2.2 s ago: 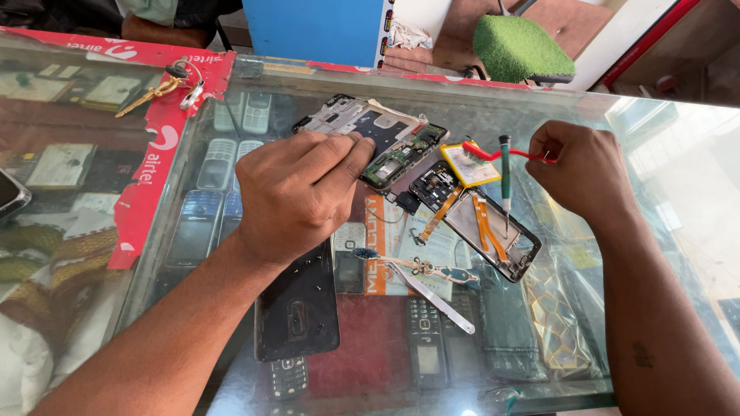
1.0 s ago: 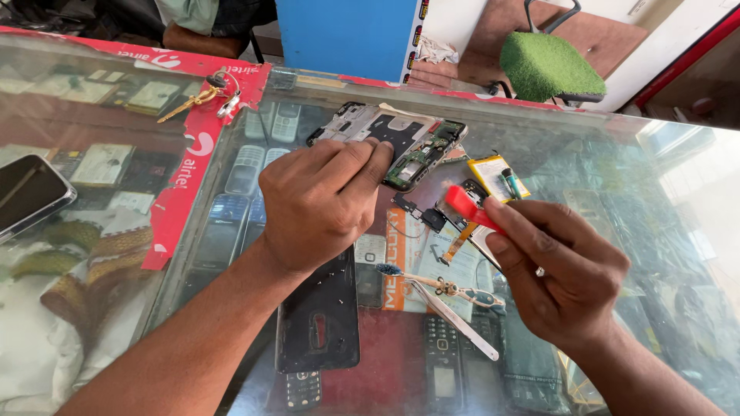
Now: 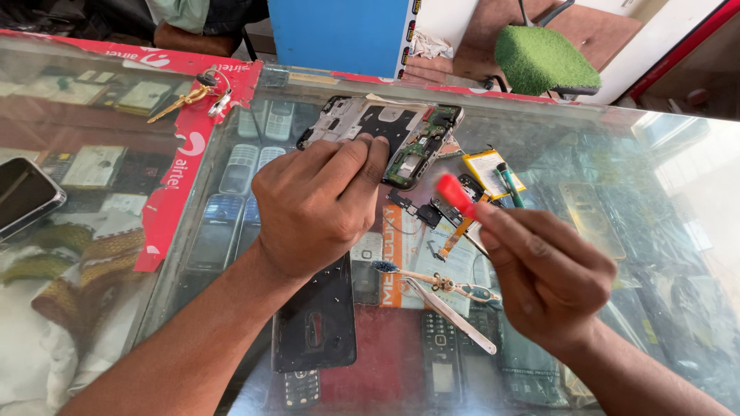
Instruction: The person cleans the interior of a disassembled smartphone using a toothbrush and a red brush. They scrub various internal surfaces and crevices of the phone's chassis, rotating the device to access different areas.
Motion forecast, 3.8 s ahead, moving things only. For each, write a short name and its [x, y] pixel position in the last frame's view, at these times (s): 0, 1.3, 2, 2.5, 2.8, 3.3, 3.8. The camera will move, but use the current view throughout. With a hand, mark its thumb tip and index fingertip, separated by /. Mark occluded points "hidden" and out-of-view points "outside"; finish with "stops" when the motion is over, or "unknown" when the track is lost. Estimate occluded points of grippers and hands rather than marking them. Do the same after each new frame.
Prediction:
disassembled smartphone chassis: [380, 136] [385, 142] [380, 148] [379, 148] [384, 148] [378, 150] [368, 149]
red cleaning brush: [478, 214] [494, 183] [474, 207] [476, 198] [469, 207] [483, 196] [473, 204]
left hand: [368, 159]/[378, 145] [374, 170]/[384, 155] [377, 169]/[384, 157] [376, 172]/[381, 158] [373, 172]/[381, 155] [372, 159]/[378, 159] [383, 165]/[386, 155]
right hand: [483, 224]/[487, 202] [498, 203]/[501, 173] [478, 225]/[479, 198] [482, 218]/[482, 193] [481, 213]/[480, 187] [497, 204]/[501, 176] [476, 220]/[480, 187]

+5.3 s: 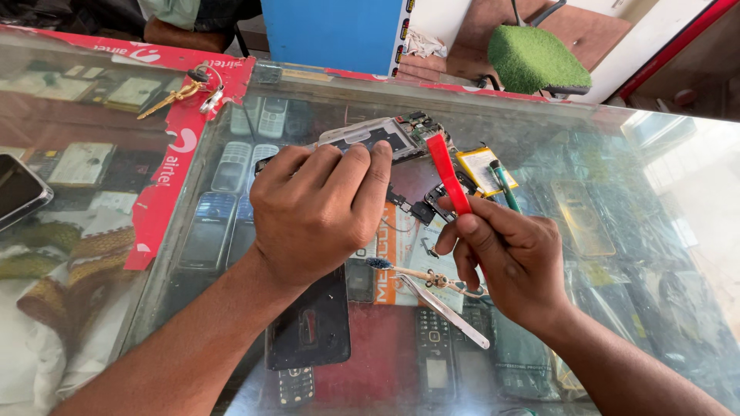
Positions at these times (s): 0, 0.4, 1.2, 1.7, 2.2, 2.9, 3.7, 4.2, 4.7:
red cleaning brush: [460, 203] [470, 191] [454, 206] [481, 193] [463, 202] [459, 202] [453, 209] [502, 178] [481, 194]
left hand: [365, 162]/[377, 146] [369, 163]/[379, 148] [366, 162]/[379, 148] [363, 165]/[379, 151] [365, 168]/[379, 149] [366, 168]/[380, 149] [365, 167]/[380, 152] [365, 159]/[377, 149] [352, 147]/[365, 149]
right hand: [469, 215]/[446, 201] [472, 206]/[451, 203] [459, 216]/[443, 223] [481, 210]/[456, 209] [472, 212]/[453, 212] [468, 213]/[447, 212] [468, 216]/[446, 212] [507, 198]/[479, 199] [501, 205]/[466, 208]

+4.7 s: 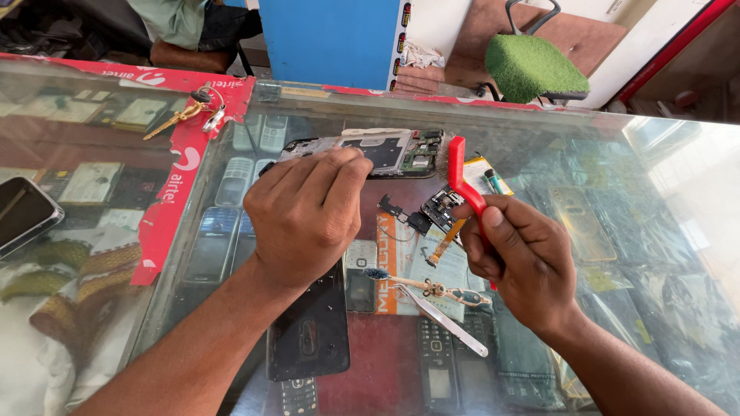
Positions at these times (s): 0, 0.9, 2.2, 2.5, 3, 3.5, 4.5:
disassembled smartphone chassis: [362, 154] [364, 156] [368, 158] [365, 158] [363, 159] [360, 156] [378, 168]
red cleaning brush: [475, 202] [478, 203] [478, 212] [483, 199] [475, 207] [477, 202] [520, 205]
left hand: [347, 161]/[359, 163] [352, 160]/[356, 168] [348, 168]/[349, 183] [348, 166]/[352, 181] [347, 166]/[350, 180] [347, 168]/[353, 179] [383, 194]/[367, 221]
right hand: [495, 213]/[461, 216] [492, 211]/[464, 220] [490, 222]/[464, 233] [486, 219]/[462, 228] [481, 225]/[460, 233] [484, 230]/[461, 240] [487, 223]/[502, 210]

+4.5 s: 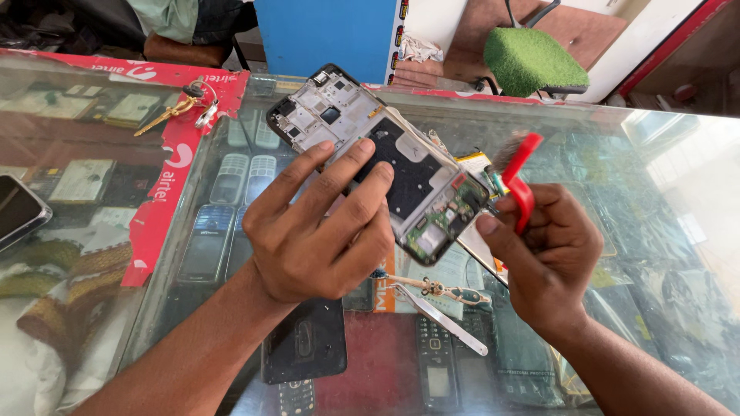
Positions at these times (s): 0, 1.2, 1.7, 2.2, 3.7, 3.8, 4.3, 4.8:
disassembled smartphone chassis: [378, 163] [467, 235] [441, 212] [450, 250] [387, 150] [384, 147] [389, 150] [393, 151]
red cleaning brush: [524, 202] [557, 258] [526, 218] [503, 189] [449, 232] [451, 228] [455, 229] [447, 238]
left hand: [384, 191]/[367, 218] [359, 185]/[376, 137] [405, 198]/[418, 178] [403, 213]/[406, 189] [368, 183]/[370, 184] [367, 184]/[370, 182] [364, 193]/[370, 186] [361, 195]/[372, 183]
right hand: [490, 221]/[505, 207] [482, 270]/[541, 268] [467, 237]/[501, 234] [479, 199]/[491, 213] [463, 252]/[458, 208] stops

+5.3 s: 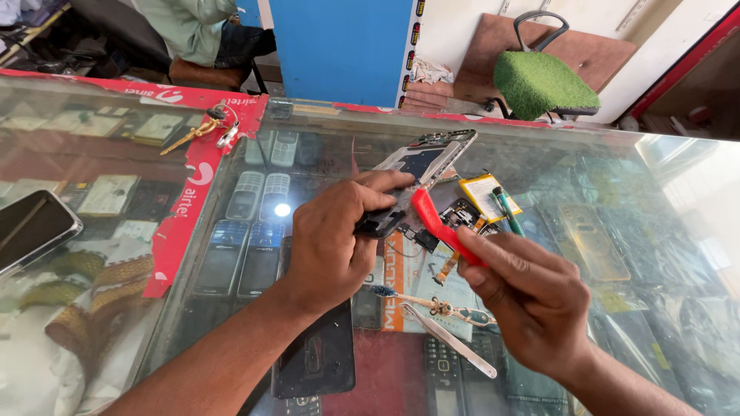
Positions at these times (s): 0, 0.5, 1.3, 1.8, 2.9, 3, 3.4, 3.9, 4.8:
disassembled smartphone chassis: [410, 181] [408, 184] [407, 184] [403, 187] [394, 184] [395, 183] [395, 183] [396, 181] [402, 174]
red cleaning brush: [458, 245] [473, 213] [476, 213] [459, 232] [483, 197] [454, 227] [470, 211] [457, 226] [463, 227]
left hand: [367, 217]/[380, 203] [372, 216]/[408, 187] [363, 218]/[404, 191] [368, 216]/[396, 192] [366, 208]/[379, 186] [369, 205]/[379, 183] [366, 207]/[381, 186] [369, 203]/[384, 185] [365, 207]/[392, 182]
right hand: [476, 259]/[472, 217] [482, 246]/[476, 204] [484, 244]/[480, 203] [479, 247]/[474, 205] [483, 233]/[482, 190] [474, 239]/[474, 194] [476, 238]/[470, 194] [479, 242]/[476, 196] [483, 243]/[480, 202]

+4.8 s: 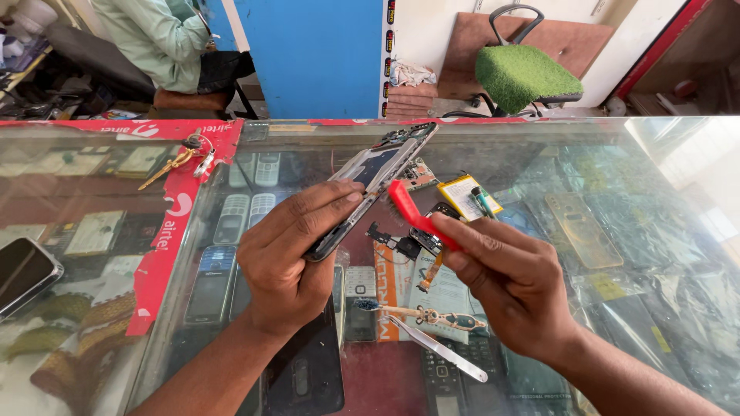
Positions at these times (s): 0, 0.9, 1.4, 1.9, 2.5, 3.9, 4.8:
disassembled smartphone chassis: [365, 187] [364, 186] [370, 196] [375, 190] [369, 188] [392, 267] [370, 256]
red cleaning brush: [437, 231] [437, 247] [463, 247] [458, 234] [433, 258] [468, 202] [451, 233]
left hand: [333, 223]/[354, 197] [335, 233]/[366, 199] [361, 248]/[381, 209] [375, 229]/[386, 208] [355, 227]/[378, 204] [388, 251]/[390, 202] [368, 221]/[360, 177]
right hand: [459, 245]/[451, 204] [458, 248]/[444, 208] [487, 266]/[463, 226] [473, 258]/[465, 222] [452, 258]/[436, 221] [466, 222]/[458, 179] [463, 245]/[443, 220]

